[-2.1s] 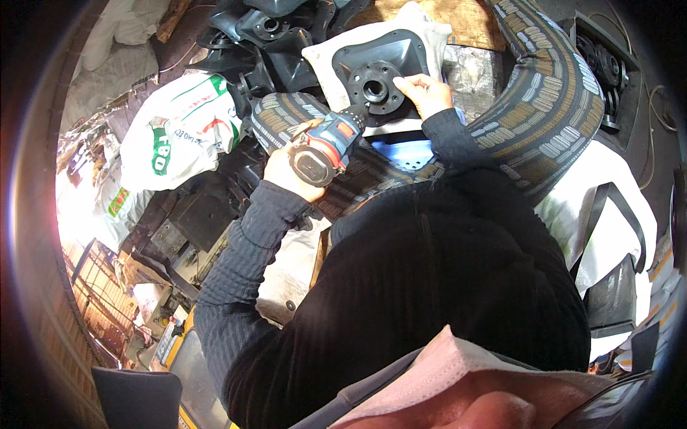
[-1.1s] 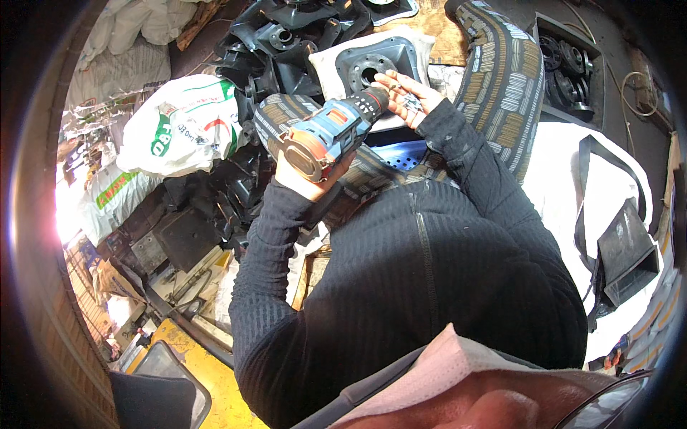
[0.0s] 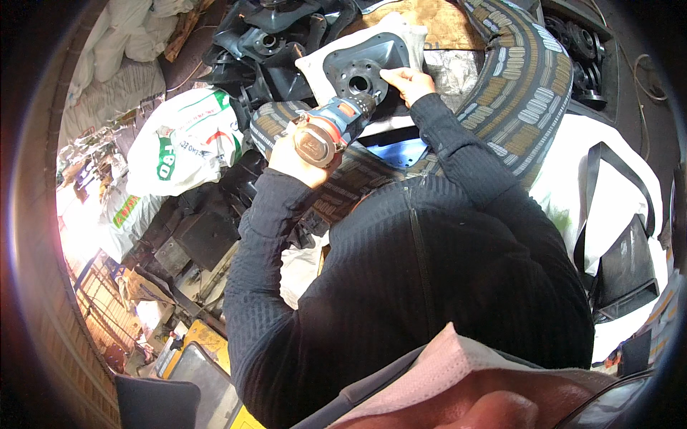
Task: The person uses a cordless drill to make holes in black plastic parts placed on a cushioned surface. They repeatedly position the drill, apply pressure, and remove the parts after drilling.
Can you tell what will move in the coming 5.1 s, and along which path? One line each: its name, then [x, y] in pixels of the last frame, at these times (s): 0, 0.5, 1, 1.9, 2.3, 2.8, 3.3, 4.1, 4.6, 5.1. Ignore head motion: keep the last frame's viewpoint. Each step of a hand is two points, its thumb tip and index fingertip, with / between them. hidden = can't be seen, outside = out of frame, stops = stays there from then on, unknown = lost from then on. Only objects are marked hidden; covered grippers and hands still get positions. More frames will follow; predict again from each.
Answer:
blue and red cordless drill: [331, 127] [338, 141] [332, 127] [319, 153] [311, 143] [313, 107] [317, 108] [347, 157] [362, 202] [362, 202]
black plastic horn with flange: [366, 71] [365, 69] [368, 69] [368, 69] [368, 69] [367, 68] [367, 71] [374, 77] [295, 117] [241, 114]
handful of small silver screws: hidden hidden hidden [398, 109] [401, 103] hidden hidden hidden hidden [406, 81]
left hand: [336, 158]/[326, 131] [338, 144]/[332, 119] [343, 150]/[315, 115] [338, 180]/[326, 145] [327, 171]/[319, 139] [326, 131]/[317, 102] [322, 125]/[313, 78] [350, 182]/[330, 133] [283, 162]/[291, 153] [263, 132]/[260, 118]
right hand: [381, 74]/[383, 76] [378, 79]/[380, 83] [390, 70]/[388, 72] [383, 83]/[365, 84] [387, 76]/[372, 76] [377, 74]/[382, 76] [372, 85]/[377, 89] [378, 75]/[383, 77] [315, 87]/[316, 86] [385, 75]/[373, 61]

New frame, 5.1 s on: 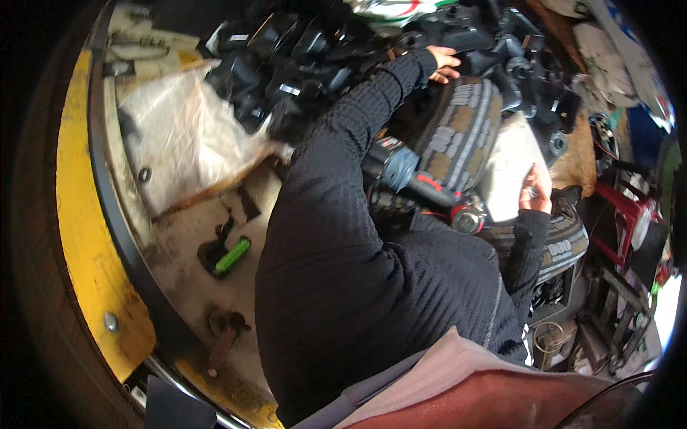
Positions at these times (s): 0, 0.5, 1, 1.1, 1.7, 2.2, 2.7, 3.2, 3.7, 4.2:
blue and red cordless drill: [421, 186] [421, 186] [421, 186] [421, 186] [421, 186] [421, 186] [433, 182] [436, 184] [433, 180] [452, 132]
black square plastic horn: hidden [350, 160] [373, 51] [493, 51] [510, 156] stops
round black flange with holes: hidden hidden hidden hidden hidden [549, 282] [560, 176] [516, 159] [515, 157] [524, 162]
handful of small silver screws: [532, 193] [540, 204] [541, 223] [542, 226] hidden hidden hidden hidden hidden [530, 188]
left hand: [458, 64]/[452, 54] [341, 171]/[322, 164] [364, 50]/[357, 44] [485, 79]/[504, 66] [502, 184]/[512, 172] [488, 138]/[499, 130] [434, 186]/[460, 169] [434, 190]/[460, 168] [437, 187]/[468, 164] [457, 172]/[485, 155]
right hand: [538, 181]/[537, 167] [547, 192]/[542, 176] [550, 211]/[549, 201] [553, 214]/[552, 203] [585, 249]/[586, 239] [550, 278]/[554, 286] [544, 192]/[558, 183] [507, 179]/[515, 167] [506, 179]/[512, 162] [546, 176]/[535, 160]

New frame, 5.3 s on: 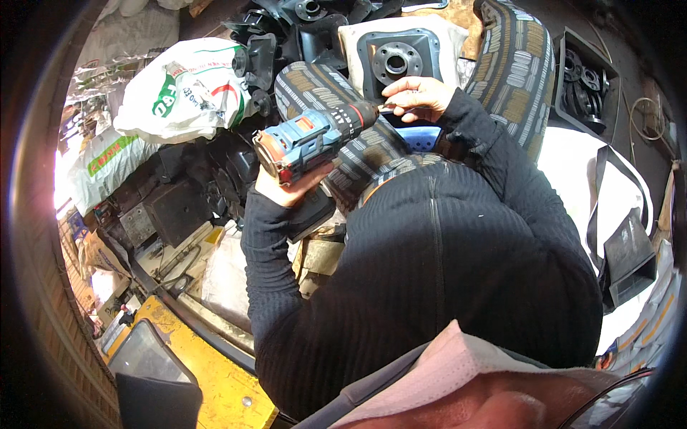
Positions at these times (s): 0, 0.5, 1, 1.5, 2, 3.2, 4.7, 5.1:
blue and red cordless drill: [311, 139] [318, 125] [325, 98] [330, 113] [327, 117] [340, 91] [351, 120] [310, 82]
black square plastic horn: [398, 64] [398, 64] [397, 60] [397, 59] [398, 58] [397, 60] [409, 49] [399, 60]
left hand: [328, 167]/[319, 143] [335, 150]/[334, 124] [338, 123]/[323, 94] [340, 134]/[332, 107] [335, 137]/[325, 109] [350, 114]/[336, 91] [366, 133]/[366, 106] [327, 106]/[315, 76]
right hand: [398, 98]/[386, 95] [429, 75]/[419, 79] [405, 67]/[410, 73] [405, 77]/[409, 82] [405, 78]/[410, 82] [405, 61]/[411, 65] [422, 69]/[405, 67] [413, 60]/[413, 64]

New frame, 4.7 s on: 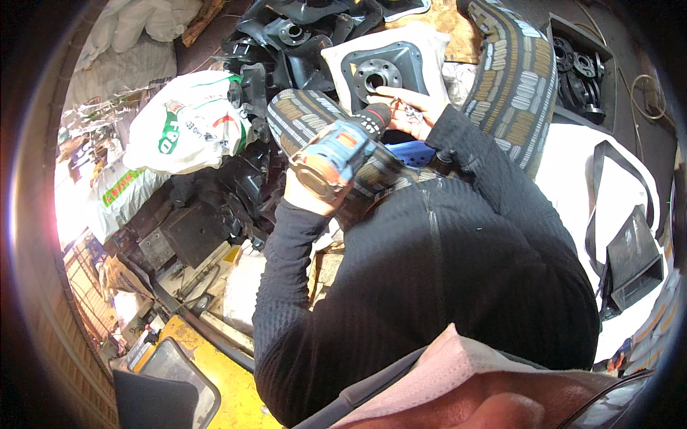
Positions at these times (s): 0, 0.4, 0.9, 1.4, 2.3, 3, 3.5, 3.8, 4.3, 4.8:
blue and red cordless drill: [336, 153] [297, 117] [313, 80] [320, 107] [339, 142] [319, 129] [324, 135] [315, 138] [325, 160] [323, 130]
handful of small silver screws: [411, 114] hidden hidden hidden [417, 101] [414, 111] [408, 110] [412, 112] hidden hidden
left hand: [349, 166]/[347, 139] [314, 140]/[299, 112] [314, 105]/[309, 85] [314, 122]/[307, 102] [356, 165]/[351, 136] [339, 157]/[330, 128] [343, 165]/[339, 136] [335, 167]/[330, 139] [338, 177]/[343, 155] [339, 155]/[334, 128]
right hand: [400, 91]/[383, 90] [395, 78]/[397, 81] [391, 85]/[395, 86] [389, 91]/[391, 89] [414, 75]/[396, 67] [398, 83]/[382, 86] [403, 73]/[373, 91] [399, 80]/[375, 93] [394, 111]/[386, 116] [414, 83]/[403, 88]

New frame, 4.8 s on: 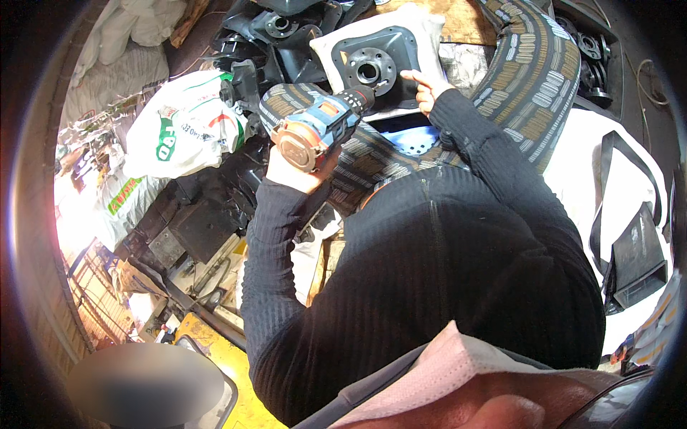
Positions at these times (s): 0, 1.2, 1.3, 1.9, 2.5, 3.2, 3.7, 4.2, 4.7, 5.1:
blue and red cordless drill: [317, 129] [340, 122] [339, 112] [346, 135] [318, 130] [341, 142] [324, 91] [327, 102] [332, 101] [364, 181]
black square plastic horn: [375, 66] [378, 58] [381, 54] [381, 54] [381, 54] [381, 54] [381, 54] [381, 50] [381, 51] [377, 67]
handful of small silver screws: hidden hidden hidden [426, 77] [412, 95] [408, 95] hidden hidden hidden hidden
left hand: [335, 153]/[328, 125] [345, 134]/[331, 110] [348, 136]/[332, 108] [364, 167]/[356, 137] [340, 158]/[330, 135] [331, 147]/[337, 118] [337, 107]/[327, 79] [330, 104]/[327, 64] [343, 116]/[329, 81] [336, 194]/[328, 143]
right hand: [412, 68]/[401, 74] [386, 71]/[391, 78] [403, 61]/[400, 67] [423, 47]/[404, 45] [391, 69]/[378, 72] [388, 67]/[373, 77] [395, 63]/[393, 64] [385, 77]/[390, 76] [388, 68]/[388, 68] [405, 61]/[409, 66]

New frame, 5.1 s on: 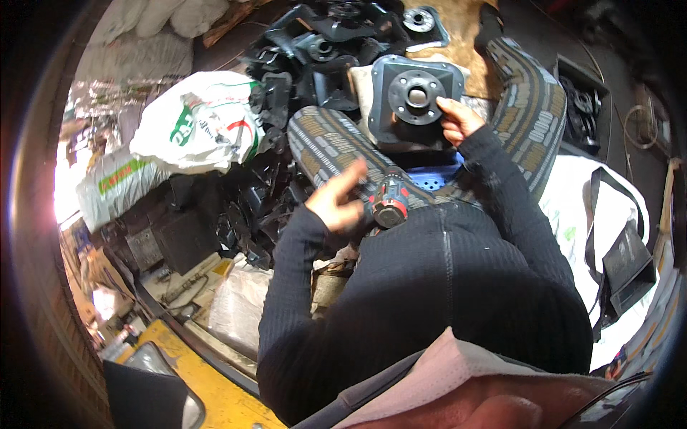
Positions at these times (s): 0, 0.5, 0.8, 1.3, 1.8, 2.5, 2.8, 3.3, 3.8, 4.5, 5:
black square plastic horn: [416, 102] [295, 58] [296, 68] hidden hidden [300, 69] stops
round black flange with holes: [416, 97] [298, 44] [301, 55] hidden hidden [307, 56] stops
black square plastic horn: hidden hidden hidden [362, 248] [374, 206] [401, 98] [398, 104] stops
round black flange with holes: hidden hidden hidden hidden hidden hidden [568, 99] [575, 98] [398, 92] [396, 104] [399, 102]
left hand: [360, 210]/[360, 161] [286, 66]/[281, 70] [294, 81]/[281, 82] [370, 250]/[355, 254] [321, 224]/[315, 229] [426, 123]/[443, 104] [408, 145]/[410, 125] [375, 124]/[370, 108] [388, 85]/[389, 87] [387, 113]/[380, 102] [369, 223]/[372, 183]
right hand: [441, 101]/[442, 107] [454, 74]/[428, 78] [438, 80]/[426, 81] [422, 87]/[409, 88] [517, 64]/[500, 53] [573, 108]/[582, 110] [568, 99]/[582, 105] [580, 97]/[592, 103] [423, 110]/[422, 99] [407, 90]/[412, 91] [452, 84]/[433, 83]

